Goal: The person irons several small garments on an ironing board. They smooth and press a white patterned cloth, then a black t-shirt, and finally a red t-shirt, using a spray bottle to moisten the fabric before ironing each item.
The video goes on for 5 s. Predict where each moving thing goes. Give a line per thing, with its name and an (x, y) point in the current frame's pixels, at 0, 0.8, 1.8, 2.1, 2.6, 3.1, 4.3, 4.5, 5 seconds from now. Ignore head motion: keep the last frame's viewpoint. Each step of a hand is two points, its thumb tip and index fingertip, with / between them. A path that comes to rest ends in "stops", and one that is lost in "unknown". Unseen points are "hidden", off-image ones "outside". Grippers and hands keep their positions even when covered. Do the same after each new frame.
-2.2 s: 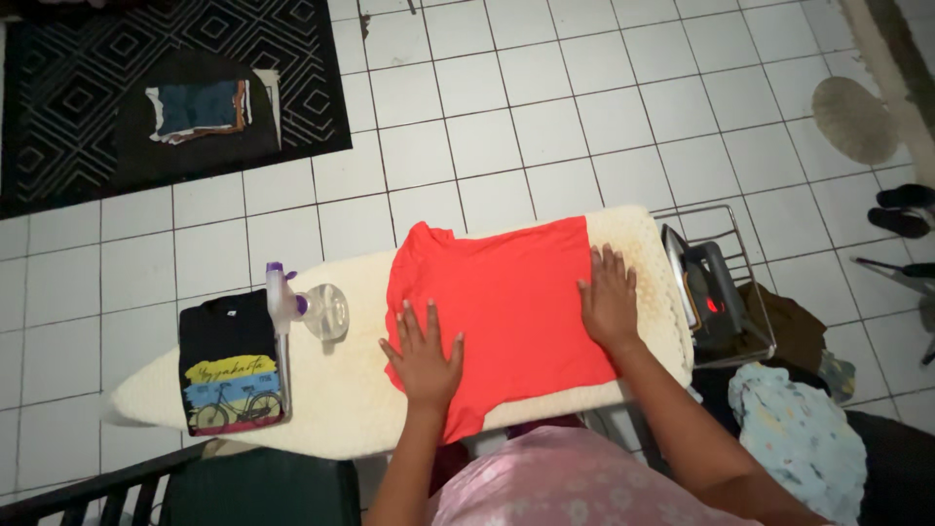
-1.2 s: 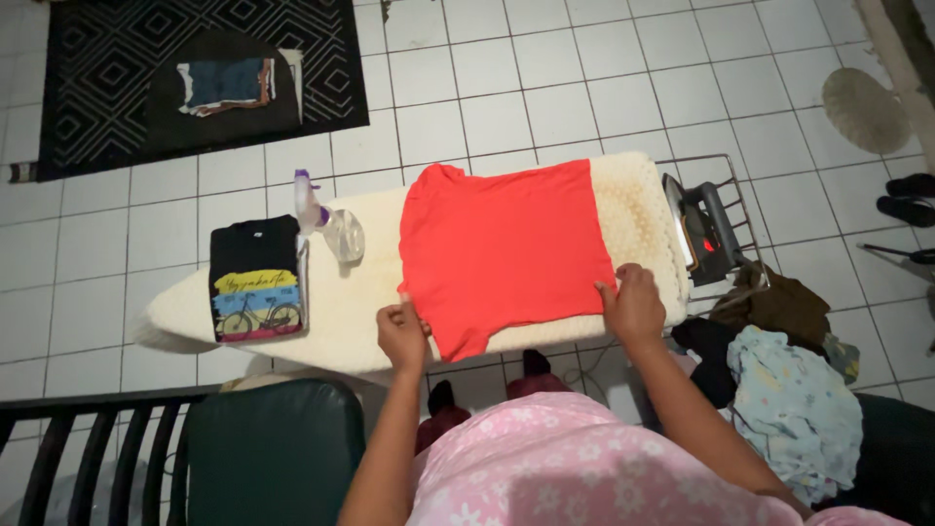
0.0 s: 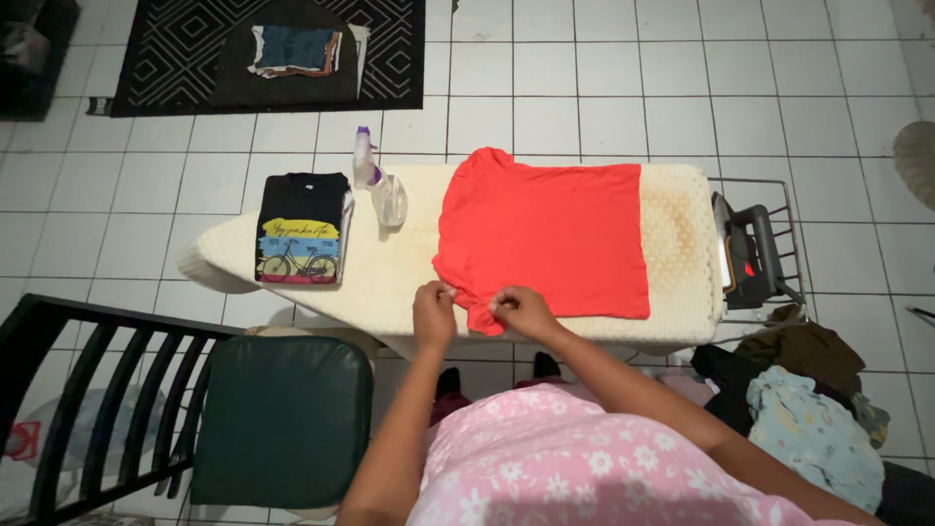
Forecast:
left hand: (449, 290)/(448, 291) (457, 291)/(447, 292) (441, 266)/(437, 273) (439, 273)/(436, 280) (450, 289)/(441, 276) (481, 315)/(468, 280) (439, 261)/(429, 261) (441, 263)/(430, 255) (514, 230)/(492, 192)
right hand: (493, 307)/(496, 307) (479, 337)/(479, 328) (491, 338)/(482, 331) (475, 337)/(469, 330) (502, 332)/(490, 319) (499, 318)/(499, 303) (478, 334)/(451, 307) (495, 273)/(489, 262) (518, 225)/(512, 191)

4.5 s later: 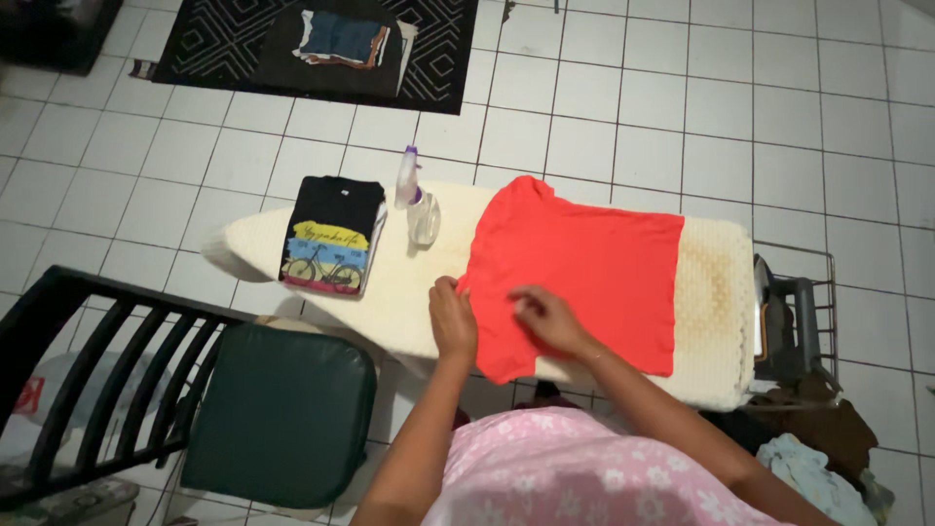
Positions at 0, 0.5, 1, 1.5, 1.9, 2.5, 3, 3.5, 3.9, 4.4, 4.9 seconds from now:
red t-shirt: (573, 281) (576, 286) (592, 288) (578, 282) stops
clear spray bottle with purple nozzle: (418, 206) (418, 206) (418, 206) (489, 242) (645, 379) (703, 450) (692, 444) (497, 238) (427, 202) stops
grey clothes iron: (786, 324) (786, 324) (786, 324) (786, 324) (786, 324) (786, 324) (786, 324) (786, 324) (786, 324) (785, 308) (823, 308)
left hand: (466, 291)/(455, 282) (544, 264)/(525, 223) (512, 310)/(487, 271) (456, 317)/(449, 299) (465, 283)/(464, 270) (460, 281)/(460, 268) (451, 287)/(449, 274) (415, 299)/(412, 286) (418, 304)/(415, 288) (501, 312)/(499, 290) (504, 308)/(495, 280)
right hand: (519, 307)/(514, 294) (550, 261)/(547, 225) (513, 228)/(548, 177) (491, 201)/(500, 179) (622, 301)/(618, 325) (713, 373)/(693, 388) (673, 365)/(665, 389) (478, 212)/(500, 181) (425, 215)/(442, 162) (789, 281)/(829, 274) (823, 279)/(854, 277)

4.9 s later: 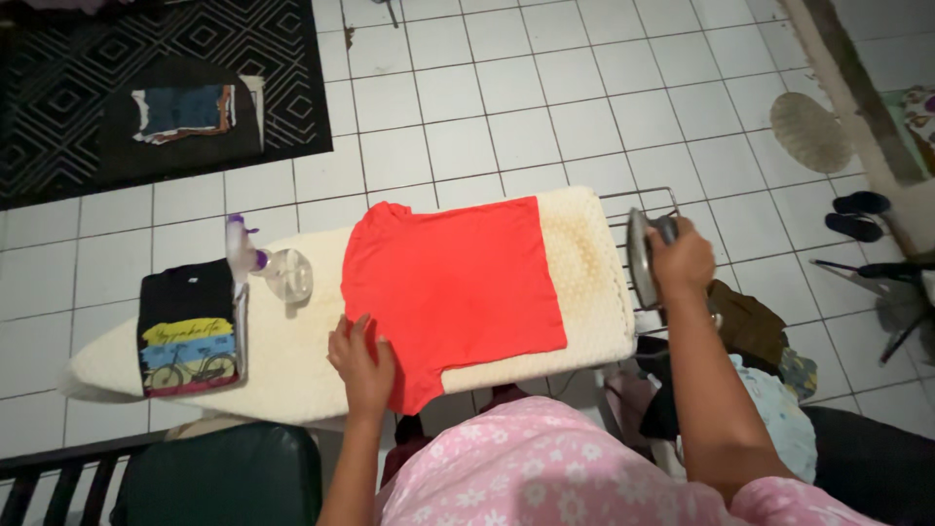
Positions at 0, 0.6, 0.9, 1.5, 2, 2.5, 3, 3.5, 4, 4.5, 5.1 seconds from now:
grey clothes iron: (652, 257) (417, 321) (490, 257) (475, 225) (383, 267) (354, 330) (357, 357) (344, 330) (359, 365) (367, 380) (366, 356)
left hand: (384, 342)/(367, 318) (378, 344)/(347, 320) (384, 351)/(356, 323) (387, 351)/(359, 325) (350, 338)/(347, 342) (348, 347)/(347, 351) (342, 349)/(342, 351) (369, 364)/(365, 381) (379, 386)/(378, 398) (325, 370)/(323, 372) (342, 337)/(342, 342)
right hand: (649, 231)/(674, 221) (404, 319)/(422, 301) (488, 237)/(503, 223) (472, 221)/(484, 203) (391, 266)/(395, 248) (358, 323)/(374, 306) (368, 343)/(382, 322) (352, 311)/(364, 291) (367, 358)/(382, 334) (380, 373)/(389, 350) (372, 346)/(392, 329)

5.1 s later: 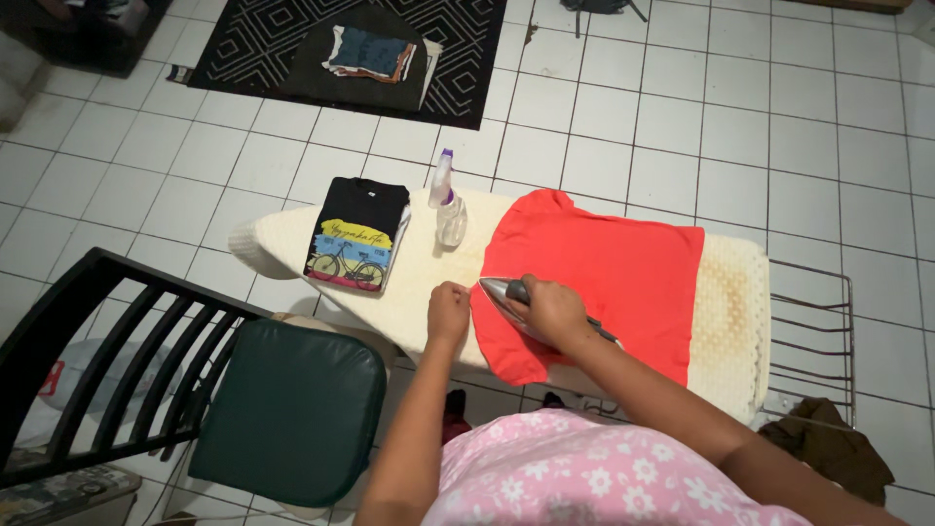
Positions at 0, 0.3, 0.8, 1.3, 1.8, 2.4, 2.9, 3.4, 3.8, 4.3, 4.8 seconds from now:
grey clothes iron: (523, 305) (517, 299) (541, 326) (641, 284) (680, 303) (609, 322) (592, 290) (538, 245) (560, 249) (686, 284) (764, 325)
left hand: (467, 289)/(464, 293) (454, 293)/(450, 298) (438, 288)/(431, 287) (495, 305)/(460, 286) (495, 330)/(465, 293) (507, 298)/(492, 269) (504, 310)/(483, 278) (501, 313)/(484, 280) (501, 313)/(484, 280) (499, 311)/(481, 278) (495, 308)/(478, 276)
right hand: (508, 303)/(529, 296) (500, 296)/(519, 286) (529, 333)/(544, 319) (625, 282)/(639, 273) (663, 288)/(680, 282) (594, 313)/(615, 309) (575, 294)/(591, 281) (528, 244)/(544, 229) (549, 239)/(566, 230) (679, 265)/(704, 265) (764, 302)/(799, 307)

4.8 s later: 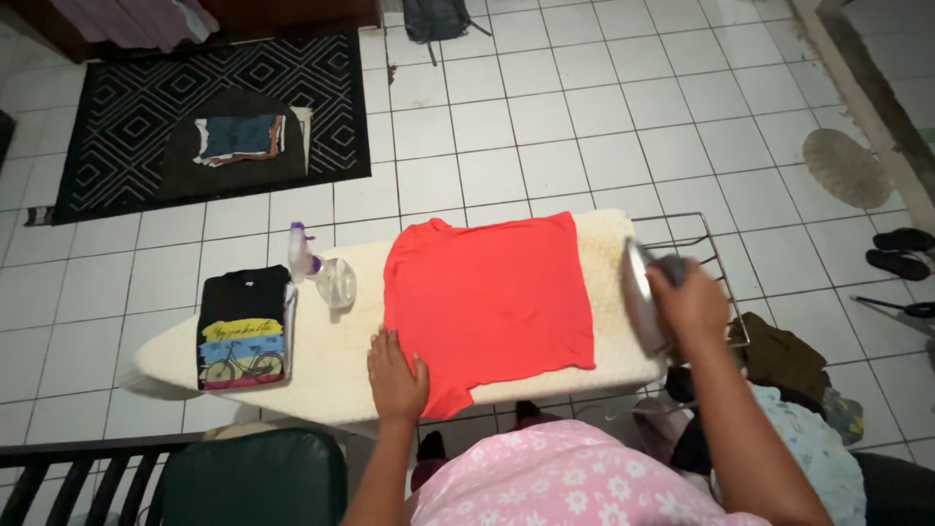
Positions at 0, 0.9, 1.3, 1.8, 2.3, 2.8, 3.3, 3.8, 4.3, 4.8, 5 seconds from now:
red t-shirt: (489, 307) (489, 307) (489, 307) (492, 292) (492, 273) (489, 274) (483, 274) (494, 274) (491, 274) (477, 274) (488, 271)
grey clothes iron: (653, 294) (671, 274) (684, 279) (684, 279) (684, 279) (684, 279) (684, 279) (684, 279) (684, 279) (684, 279) (680, 269)
left hand: (417, 357)/(391, 331) (409, 372)/(399, 343) (415, 415)/(418, 383) (408, 363)/(412, 351) (402, 280)/(401, 298) (400, 321)/(392, 318) (438, 326)/(427, 307) (453, 325)/(428, 300) (452, 325)/(431, 293) (452, 327)/(427, 296) (416, 336)/(404, 320)
right hand: (646, 273)/(678, 267) (662, 254)/(691, 253) (593, 368)/(594, 340) (605, 328)/(601, 325) (586, 259)/(594, 247) (586, 282)/(595, 261) (496, 292)/(494, 278) (425, 294)/(447, 285) (435, 283)/(424, 266) (534, 256)/(527, 244) (658, 260)/(678, 236)

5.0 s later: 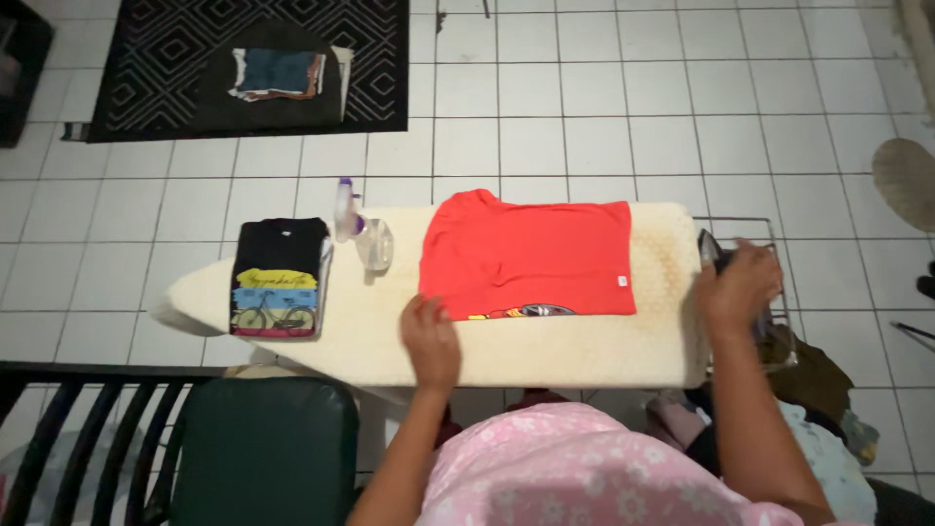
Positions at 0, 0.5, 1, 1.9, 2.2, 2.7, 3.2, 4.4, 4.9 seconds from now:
red t-shirt: (526, 259) (525, 262) (526, 265) (518, 261) (519, 257) (521, 258) (521, 275) stops
grey clothes iron: (729, 281) (721, 285) (661, 277) (573, 263) (534, 287) (465, 300) (478, 284) (462, 301) (509, 261)
left hand: (444, 316)/(434, 299) (423, 318)/(413, 315) (423, 318)/(415, 315) (413, 316)/(414, 312) (416, 317)/(416, 313) (416, 323)/(410, 321) (414, 329)/(409, 327) (398, 331)/(398, 332) (416, 330)/(401, 330)
right hand: (707, 269)/(734, 246) (724, 262)/(747, 259) (664, 266)/(685, 250) (582, 270)/(578, 244) (539, 288)/(531, 266) (463, 304)/(460, 281) (476, 290)/(468, 271) (469, 307)/(449, 289) (501, 264)/(505, 246)

